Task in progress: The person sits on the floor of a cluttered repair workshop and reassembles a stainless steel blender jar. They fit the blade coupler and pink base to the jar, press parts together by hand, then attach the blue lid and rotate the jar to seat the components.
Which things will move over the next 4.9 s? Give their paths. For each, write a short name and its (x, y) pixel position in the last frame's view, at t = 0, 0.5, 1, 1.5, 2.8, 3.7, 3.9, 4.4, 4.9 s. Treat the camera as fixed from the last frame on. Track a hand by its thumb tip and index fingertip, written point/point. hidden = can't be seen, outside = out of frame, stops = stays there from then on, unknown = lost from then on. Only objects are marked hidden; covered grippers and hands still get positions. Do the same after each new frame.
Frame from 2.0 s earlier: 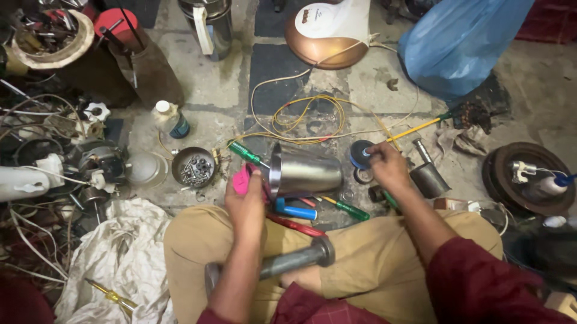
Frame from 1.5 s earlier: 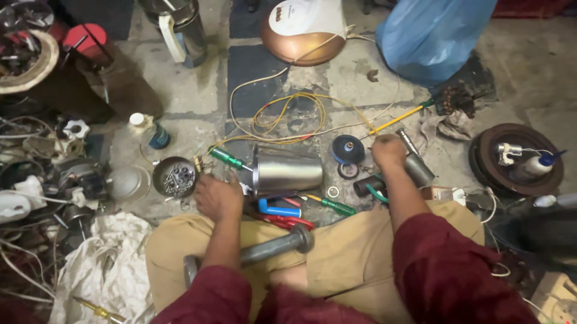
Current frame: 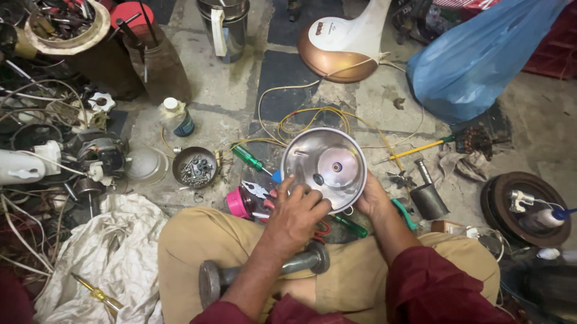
stainless steel blender jar with blue handle: (325, 169) (310, 171) (316, 177) (320, 177) (316, 279) (332, 205) (327, 212) (309, 200) (315, 198)
left hand: (319, 213)/(328, 206) (307, 217)/(318, 208) (308, 225)/(319, 214) (314, 221)/(320, 214) (293, 211)/(303, 205) (269, 181)/(292, 183) (261, 184)/(297, 181) (265, 195)/(284, 187) (255, 181)/(290, 174)
right hand: (349, 148)/(331, 148) (337, 165)/(318, 161) (349, 156)/(327, 153) (343, 154)/(322, 149) (369, 284)/(361, 256) (366, 186)/(374, 196) (361, 194)/(365, 201) (360, 201)/(355, 180) (362, 183)/(362, 172)

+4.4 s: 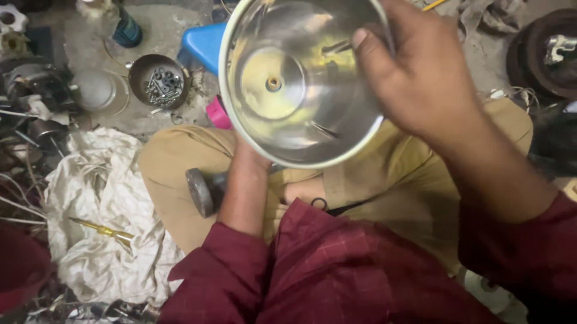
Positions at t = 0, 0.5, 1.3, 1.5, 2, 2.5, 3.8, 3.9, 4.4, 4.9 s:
stainless steel blender jar with blue handle: (302, 76) (308, 71) (280, 63) (281, 69) (290, 78) (296, 79) (292, 80) (295, 79) (303, 74) (303, 70)
left hand: (251, 89)/(272, 76) (232, 69)/(273, 53) (239, 71)/(268, 58) (242, 74)/(270, 63) (245, 70)/(274, 59) (245, 75)/(274, 64) (240, 65)/(270, 52) (240, 67)/(269, 54) (239, 87)/(266, 74) (232, 83)/(260, 67)
right hand: (368, 40)/(358, 17) (367, 22)/(366, 13) (349, 112)/(351, 105) (339, 88)/(350, 75) (302, 74)/(304, 63) (300, 63)/(300, 55) (307, 56)/(304, 59) (306, 54)/(304, 57) (340, 26)/(332, 26) (381, 44)/(367, 38)

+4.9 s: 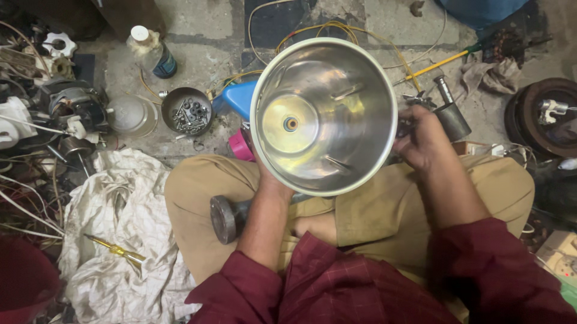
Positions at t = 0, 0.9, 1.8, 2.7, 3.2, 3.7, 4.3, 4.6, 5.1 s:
stainless steel blender jar with blue handle: (323, 118) (333, 119) (341, 113) (306, 112) (294, 104) (318, 112) (337, 110) (338, 108) (345, 123)
left hand: (257, 124)/(283, 111) (257, 113)/(291, 97) (259, 109)/(299, 94) (258, 111)/(293, 94) (253, 113)/(285, 97) (253, 114)/(287, 97) (258, 111)/(286, 96) (262, 112)/(295, 97) (271, 107)/(303, 94)
right hand: (396, 104)/(382, 96) (382, 103)/(391, 84) (298, 120)/(298, 115) (281, 122)/(252, 79) (375, 124)/(382, 100) (347, 127)/(357, 121) (309, 139)/(298, 126) (288, 118)/(289, 109) (271, 134)/(272, 134)

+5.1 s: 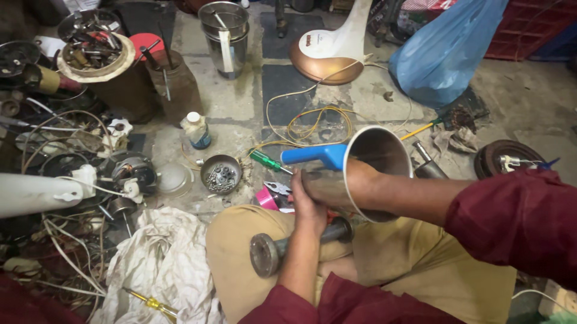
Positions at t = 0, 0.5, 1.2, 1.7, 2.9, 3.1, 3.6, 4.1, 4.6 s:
stainless steel blender jar with blue handle: (356, 176) (358, 177) (363, 177) (364, 182) (365, 181) (365, 180) (355, 175) (326, 170) (214, 163)
dumbbell-shaped steel socket tool: (301, 243) (301, 243) (301, 243) (301, 243) (301, 243) (301, 243) (301, 243) (298, 246) (333, 199)
left hand: (294, 169)/(317, 159) (298, 169)/(320, 160) (300, 169)/(319, 162) (303, 170)/(321, 162) (303, 174)/(320, 167) (303, 173)/(321, 167) (293, 175)/(312, 163) (289, 171)/(310, 158) (129, 193)/(156, 153)
right hand: (305, 184)/(302, 186) (318, 182)/(315, 178) (322, 192)/(322, 190) (326, 196)/(327, 195) (323, 199)/(331, 199) (322, 199)/(332, 200) (317, 188)/(328, 189) (346, 243)/(334, 211) (337, 212)/(335, 186)

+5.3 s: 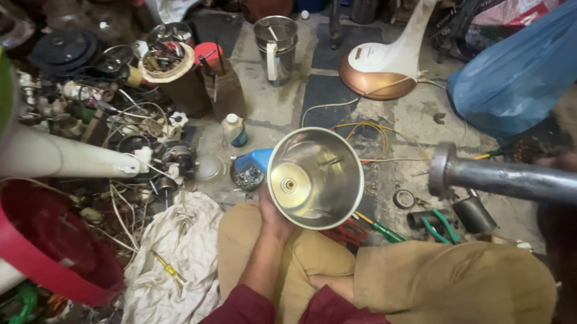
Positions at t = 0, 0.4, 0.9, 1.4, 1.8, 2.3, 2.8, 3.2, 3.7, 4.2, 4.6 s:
stainless steel blender jar with blue handle: (315, 178) (259, 157) (263, 154) (295, 157) (390, 139) (385, 160) (368, 157) (380, 160) (389, 165) (394, 176) (384, 200)
round blue jar base with black gasket: hidden hidden hidden hidden (374, 108) (390, 145) (380, 149) (400, 147) (418, 143) (444, 164) (432, 180)
dumbbell-shaped steel socket tool: (514, 180) (427, 217) (403, 175) (378, 164) hidden hidden hidden hidden hidden hidden hidden
left hand: (267, 175)/(287, 165) (242, 169)/(258, 152) (250, 156)/(265, 139) (238, 156)/(259, 142) (386, 127)/(382, 82) (402, 168)/(386, 111) (357, 179)/(340, 137) (359, 193)/(358, 166) (387, 181)/(381, 164) (385, 192)/(386, 175) (381, 219)/(386, 193)
right hand: (532, 193)/(543, 170) (441, 232)/(424, 222) (403, 196)/(416, 151) (355, 162)/(367, 148) (360, 158)/(371, 136) (391, 168)/(400, 124) (386, 174)/(379, 125) (408, 169)/(399, 124) (415, 172)/(408, 122) (449, 199)/(437, 141) (412, 205)/(426, 150)

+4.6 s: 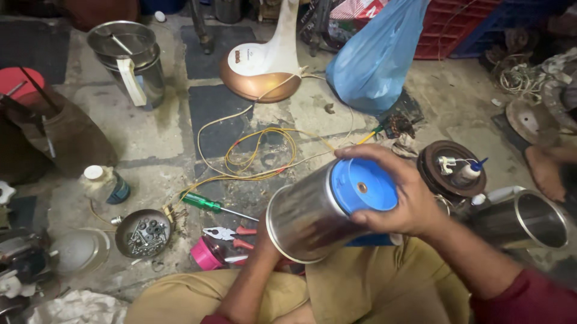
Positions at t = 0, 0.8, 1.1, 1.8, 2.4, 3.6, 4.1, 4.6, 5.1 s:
stainless steel blender jar with blue handle: (316, 212) (308, 211) (303, 208) (300, 212) (300, 210) (296, 205) (295, 205) (300, 203) (305, 205)
round blue jar base with black gasket: (363, 188) (359, 196) (358, 195) (347, 199) (350, 190) (349, 182) (346, 181) (356, 187) (363, 189)
left hand: (313, 225)/(310, 197) (326, 229)/(332, 202) (323, 224)/(326, 197) (312, 251)/(321, 225) (321, 234)/(326, 207) (305, 216)/(304, 191) (308, 217)/(308, 191) (290, 204)/(284, 180) (286, 202)/(281, 192)
right hand: (354, 221)/(347, 157) (364, 243)/(350, 156) (334, 227)/(354, 149) (345, 244)/(345, 144) (337, 218)/(345, 153) (337, 206)/(351, 145) (349, 214)/(352, 145) (361, 221)/(353, 154) (364, 219)/(352, 155)

